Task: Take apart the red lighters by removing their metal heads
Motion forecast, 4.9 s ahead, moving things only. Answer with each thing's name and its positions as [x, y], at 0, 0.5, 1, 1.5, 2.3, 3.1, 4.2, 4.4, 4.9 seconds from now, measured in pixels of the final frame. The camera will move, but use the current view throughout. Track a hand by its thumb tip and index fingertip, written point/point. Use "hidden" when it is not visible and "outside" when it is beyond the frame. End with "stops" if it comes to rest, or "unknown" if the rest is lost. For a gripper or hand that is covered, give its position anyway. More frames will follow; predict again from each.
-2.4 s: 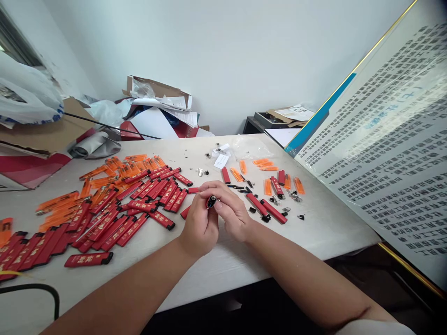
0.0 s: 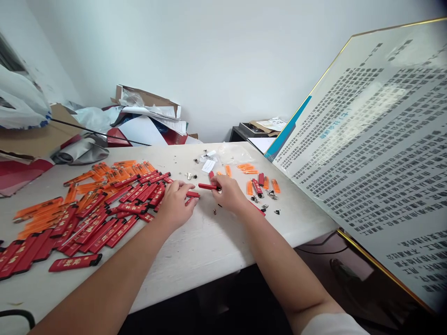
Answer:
red lighter with black head: [208, 187] [203, 196] [203, 197] [206, 204] [194, 202] [178, 201] hidden hidden hidden
red lighter: [191, 195] [191, 195] [191, 195] [191, 195] [191, 195] [191, 195] [182, 194] [176, 189] [203, 189]
left hand: [196, 197]/[195, 187] [198, 195]/[206, 196] [199, 197]/[208, 197] [205, 207]/[206, 208] [193, 205]/[187, 209] [181, 184]/[181, 178] [187, 200]/[186, 196] [184, 192]/[185, 186] [199, 196]/[202, 183]
right hand: [215, 191]/[209, 184] [204, 198]/[202, 195] [203, 200]/[201, 197] [227, 175]/[223, 172] [206, 190]/[204, 193] [203, 191]/[198, 185] [207, 195]/[200, 199] [209, 190]/[203, 190] [203, 193]/[201, 192]

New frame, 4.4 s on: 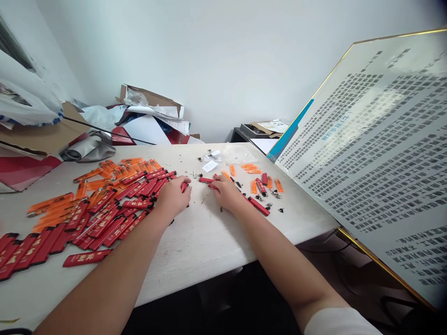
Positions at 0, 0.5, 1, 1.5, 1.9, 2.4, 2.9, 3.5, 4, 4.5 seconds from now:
red lighter: [184, 186] [209, 187] [224, 194] stops
red lighter: hidden hidden [187, 201] [188, 196] [190, 195] [196, 196] [203, 200] [192, 200] [192, 200] [197, 196]
left hand: [192, 189]/[192, 184] [206, 193]/[208, 181] [188, 180]/[189, 177] [193, 200]/[190, 195] [187, 202]/[191, 191] [201, 201]/[198, 196] [207, 200]/[204, 196] [175, 171]/[176, 176] [176, 174]/[177, 172] [162, 165]/[165, 172]
right hand: [215, 188]/[208, 188] [210, 191]/[207, 190] [220, 177]/[218, 179] [222, 178]/[221, 177] [226, 178]/[223, 177] [220, 181]/[218, 179] [204, 188]/[201, 183] [213, 183]/[209, 177] [202, 195]/[194, 189] [200, 205]/[198, 208]

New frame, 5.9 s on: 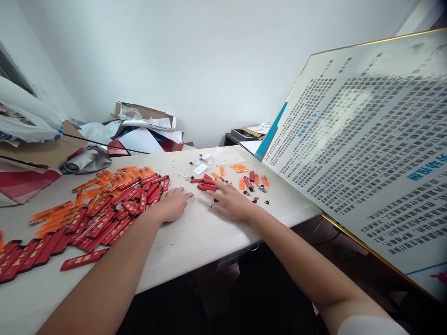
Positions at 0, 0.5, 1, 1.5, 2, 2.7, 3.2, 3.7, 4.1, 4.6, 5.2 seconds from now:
red lighter with black head: hidden hidden hidden [241, 176] [199, 210] [198, 211] [208, 197] [201, 192] [192, 187] [175, 185] [189, 200]
right hand: [213, 208]/[206, 193] [194, 198]/[195, 187] [245, 196]/[240, 194] [237, 179]/[234, 177] [196, 200]/[194, 215] [201, 193]/[192, 215] [202, 196]/[200, 193] [201, 197]/[196, 193] [191, 209]/[188, 189] [184, 194]/[184, 179] [190, 192]/[199, 180]

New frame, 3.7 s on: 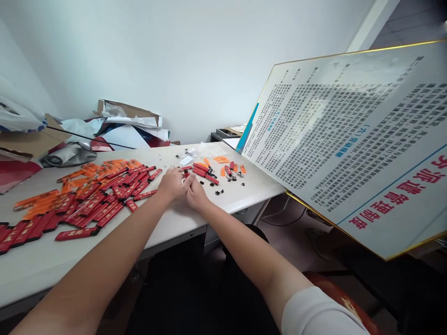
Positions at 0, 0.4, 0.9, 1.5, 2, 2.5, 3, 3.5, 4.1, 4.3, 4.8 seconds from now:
red lighter with black head: [186, 175] [177, 171] [162, 170] [175, 182] [166, 180] [164, 179] [167, 206] [167, 194] [167, 181] [171, 179] [164, 182]
left hand: [192, 174]/[187, 181] [181, 168]/[182, 173] [164, 171]/[167, 171] [176, 180]/[178, 183] [173, 177]/[170, 186] [168, 178]/[168, 184] [168, 207]/[173, 204] [157, 190]/[157, 188] [162, 186]/[164, 183] [164, 185]/[168, 183] [151, 185]/[159, 185]
right hand: [186, 178]/[181, 176] [177, 190]/[174, 174] [171, 180]/[171, 169] [176, 179]/[185, 170] [172, 180]/[175, 166] [158, 190]/[151, 174] [158, 184]/[154, 182] [159, 182]/[156, 182] [163, 185]/[167, 185] [167, 184]/[170, 184] [169, 172]/[165, 174]

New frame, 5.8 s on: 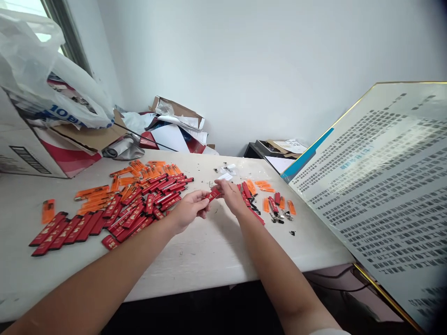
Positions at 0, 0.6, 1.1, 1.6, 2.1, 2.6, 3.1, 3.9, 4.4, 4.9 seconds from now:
red lighter with black head: [213, 194] [208, 196] [208, 201] [205, 208] [193, 186] [195, 187] [195, 188] [210, 218] [205, 212] [197, 206]
left hand: [211, 199]/[214, 199] [211, 197]/[210, 200] [210, 204]/[210, 209] [213, 200]/[212, 207] [199, 188]/[195, 194] [199, 189]/[195, 197] [199, 190]/[195, 199] [200, 218]/[213, 221] [194, 213]/[208, 208] [187, 212]/[197, 199]
right hand: [223, 179]/[213, 185] [213, 202]/[212, 204] [212, 199]/[210, 200] [213, 198]/[213, 199] [199, 211]/[199, 202] [231, 204]/[225, 198] [244, 196]/[239, 191] [253, 236]/[248, 225] [243, 239]/[240, 227] [244, 239]/[240, 226]

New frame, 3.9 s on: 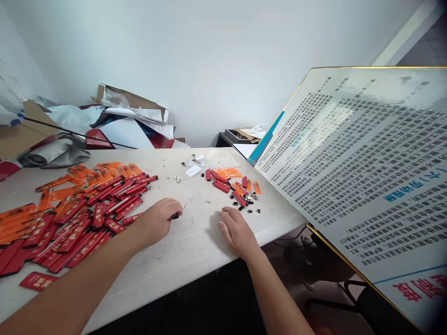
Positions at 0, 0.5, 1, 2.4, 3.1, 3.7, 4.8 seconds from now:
red lighter with black head: [174, 216] [172, 210] [163, 206] hidden [154, 203] stops
red lighter with black head: [240, 198] [240, 198] [240, 198] [237, 192] [191, 216] [187, 224] [181, 222]
left hand: [165, 218]/[180, 218] [159, 214]/[176, 205] [151, 215]/[164, 198] [167, 208]/[172, 191] [186, 220]/[197, 213] [188, 226]/[188, 228] [179, 219]/[183, 223]
right hand: [222, 223]/[217, 213] [213, 228]/[210, 217] [214, 228]/[210, 217] [240, 195]/[237, 192] [194, 219]/[193, 205] [194, 230]/[191, 219] [238, 191]/[233, 191]

